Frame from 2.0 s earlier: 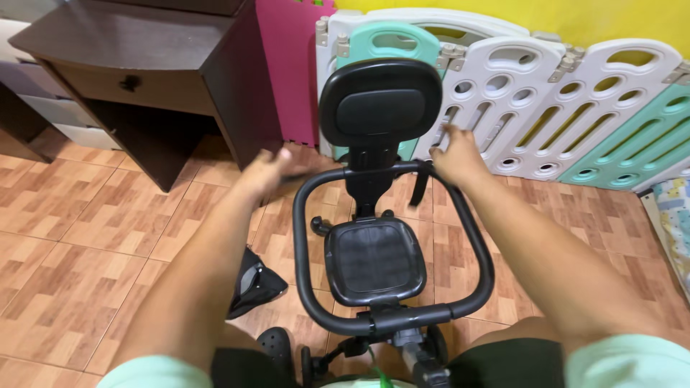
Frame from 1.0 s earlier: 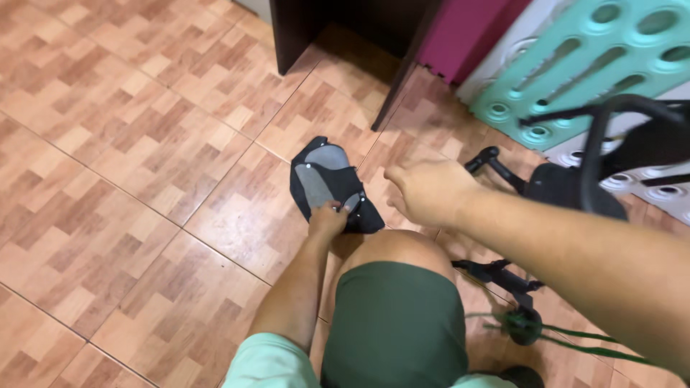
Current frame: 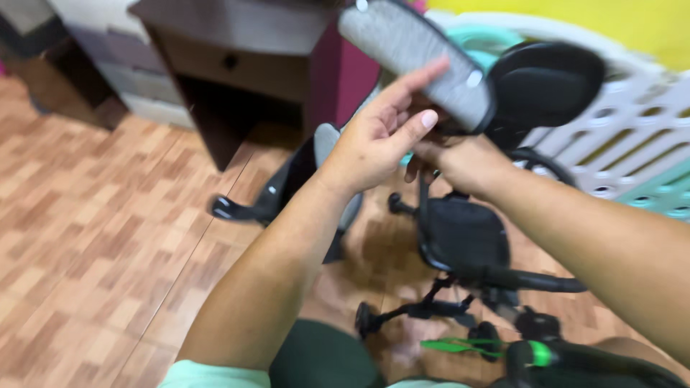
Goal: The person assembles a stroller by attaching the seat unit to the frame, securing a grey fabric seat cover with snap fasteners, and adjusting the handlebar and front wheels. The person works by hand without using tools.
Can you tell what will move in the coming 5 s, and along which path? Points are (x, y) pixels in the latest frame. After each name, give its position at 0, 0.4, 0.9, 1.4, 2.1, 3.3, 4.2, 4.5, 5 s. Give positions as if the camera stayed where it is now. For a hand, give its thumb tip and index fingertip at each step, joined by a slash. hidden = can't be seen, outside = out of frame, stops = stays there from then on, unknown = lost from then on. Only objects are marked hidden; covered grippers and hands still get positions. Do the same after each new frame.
grey and black fabric seat cover: (345, 135) (515, 151) (621, 154) (623, 205) (482, 228) outside (551, 247) (555, 240) (548, 157)
left hand: (427, 118)/(435, 62) (449, 152)/(408, 101) (457, 65)/(449, 60) (648, 64)/outside (397, 232)/(380, 228) (658, 24)/outside (480, 306)/(500, 303) (506, 268)/(501, 253) outside
right hand: (414, 144)/(409, 141) outside outside outside (578, 206)/(553, 194) outside (610, 319)/(610, 313) (637, 279)/(650, 267) (649, 32)/(633, 22)

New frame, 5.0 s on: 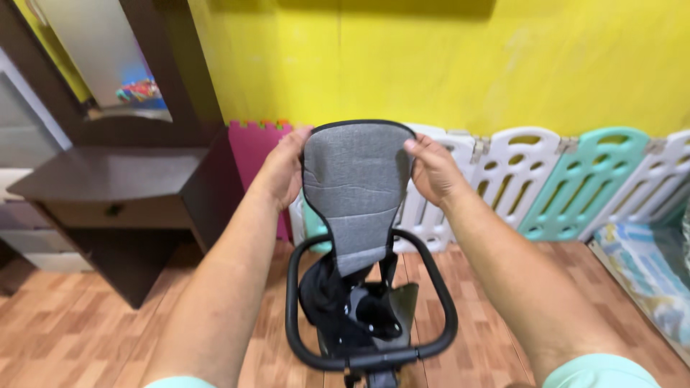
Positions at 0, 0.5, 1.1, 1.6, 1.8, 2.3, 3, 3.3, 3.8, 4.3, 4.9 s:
grey and black fabric seat cover: (358, 248) (362, 245) (362, 260) (360, 264) (353, 268) (365, 270) (364, 279) (359, 269) (360, 264) (362, 268) (358, 273)
left hand: (304, 131)/(319, 131) (321, 165)/(318, 160) (323, 193)/(311, 181) (340, 290)/(332, 263) (323, 279)/(323, 259) (364, 351)/(374, 305) (327, 327)/(327, 307) (380, 350)/(406, 299) (362, 314)/(377, 298) (353, 304)/(360, 305) (336, 361)/(348, 324)
right hand: (408, 141)/(399, 135) (401, 159)/(397, 152) (392, 194)/(397, 179) (391, 303)/(386, 266) (399, 274)/(392, 268) (454, 271)/(445, 258) (414, 324)/(407, 323) (409, 294)/(394, 287) (399, 292)/(380, 291) (439, 309)/(435, 274) (439, 337)/(423, 322)

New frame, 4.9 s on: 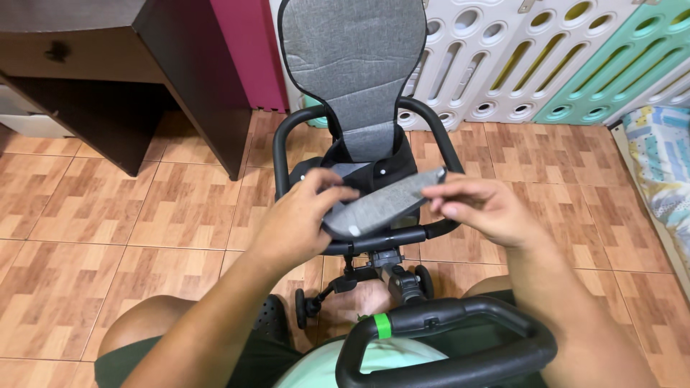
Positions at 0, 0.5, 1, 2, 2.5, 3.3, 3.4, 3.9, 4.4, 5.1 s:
grey and black fabric seat cover: (364, 140) (369, 142) (376, 129) (368, 137) (378, 131) (376, 129) (377, 129) (374, 129) (356, 133) (337, 134)
left hand: (337, 231)/(351, 196) (328, 242)/(355, 207) (430, 239)/(434, 199) (432, 207)/(429, 199) (430, 206)/(428, 196) (431, 209)/(431, 202) (431, 210)/(432, 203) (430, 217)/(433, 210) (324, 260)/(318, 241) (330, 219)/(337, 210)
right hand: (450, 212)/(434, 197) (424, 234)/(419, 203) (436, 214)/(434, 210) (434, 219)/(428, 217) (440, 215)/(433, 211) (444, 213)/(435, 211) (444, 212)/(436, 210) (440, 213)/(433, 211) (436, 205)/(433, 197) (349, 248)/(353, 207)

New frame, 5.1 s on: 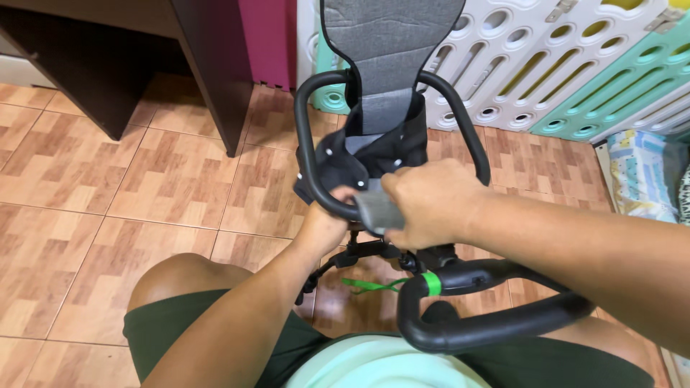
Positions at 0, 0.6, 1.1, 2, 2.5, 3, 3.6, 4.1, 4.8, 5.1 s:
grey and black fabric seat cover: (383, 119) (375, 132) (385, 122) (380, 122) (373, 130) (366, 131) (366, 116) (365, 115) (370, 118) (374, 116)
left hand: (356, 207)/(365, 199) (367, 232)/(372, 223) (362, 206)/(361, 199) (369, 205)/(371, 207) (358, 221)/(368, 225) (356, 220)/(380, 222) (360, 192)/(373, 204) (361, 200)/(376, 205) (355, 204)/(367, 206) (368, 202)/(366, 207)
right hand: (394, 239)/(399, 198) (388, 257)/(377, 214) (374, 220)/(367, 198) (398, 200)/(397, 180) (388, 196)/(385, 197) (386, 215)/(383, 212) (379, 205)/(381, 194) (380, 209)/(378, 200) (378, 220)/(381, 214) (412, 176)/(404, 176)

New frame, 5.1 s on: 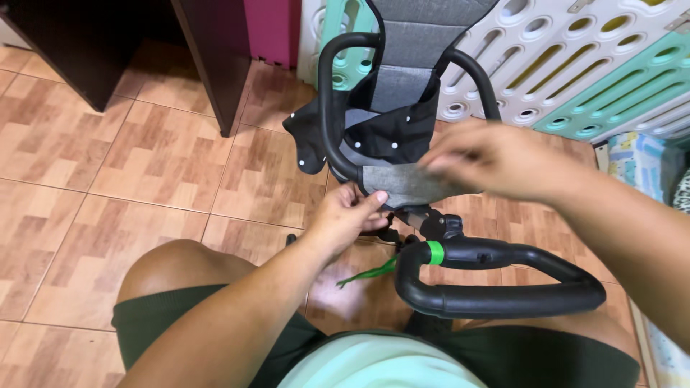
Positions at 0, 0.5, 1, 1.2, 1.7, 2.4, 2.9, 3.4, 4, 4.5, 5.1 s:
grey and black fabric seat cover: (397, 99) (404, 92) (406, 73) (398, 70) (374, 118) (382, 119) (388, 129) (388, 140) (393, 136) (390, 153) (402, 164)
black stroller frame with seat: (404, 170) (408, 169) (438, 152) (467, 149) (488, 201) stops
left hand: (382, 193)/(378, 197) (365, 187)/(361, 173) (372, 174)/(359, 154) (468, 187)/(449, 155) (418, 183)/(403, 167) (467, 150)/(458, 143) (437, 203)/(440, 193) (477, 233)/(482, 204) (447, 172)/(501, 141) (446, 257)/(466, 239) (489, 248)/(493, 236)
right hand: (438, 168)/(427, 167) (477, 198)/(464, 197) (494, 146)/(486, 146) (546, 112)/(522, 104) (441, 239)/(443, 229) (441, 218)/(440, 199) (453, 222)/(446, 197) (463, 237)/(462, 229) (453, 194)/(455, 187) (452, 246)/(446, 243) (467, 255)/(478, 246)

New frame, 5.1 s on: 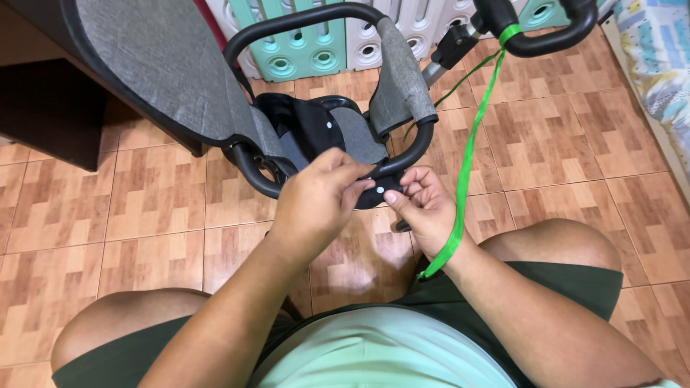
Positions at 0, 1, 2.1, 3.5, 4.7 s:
grey and black fabric seat cover: (280, 129) (283, 131) (297, 109) (294, 106) (299, 113)
left hand: (369, 184)/(371, 170) (380, 183)/(377, 179) (369, 170)/(367, 168) (314, 192)/(308, 205) (321, 191)/(330, 193)
right hand: (391, 196)/(401, 183) (398, 196)/(392, 192) (395, 180)/(389, 178) (398, 246)/(403, 240) (341, 137)/(338, 122)

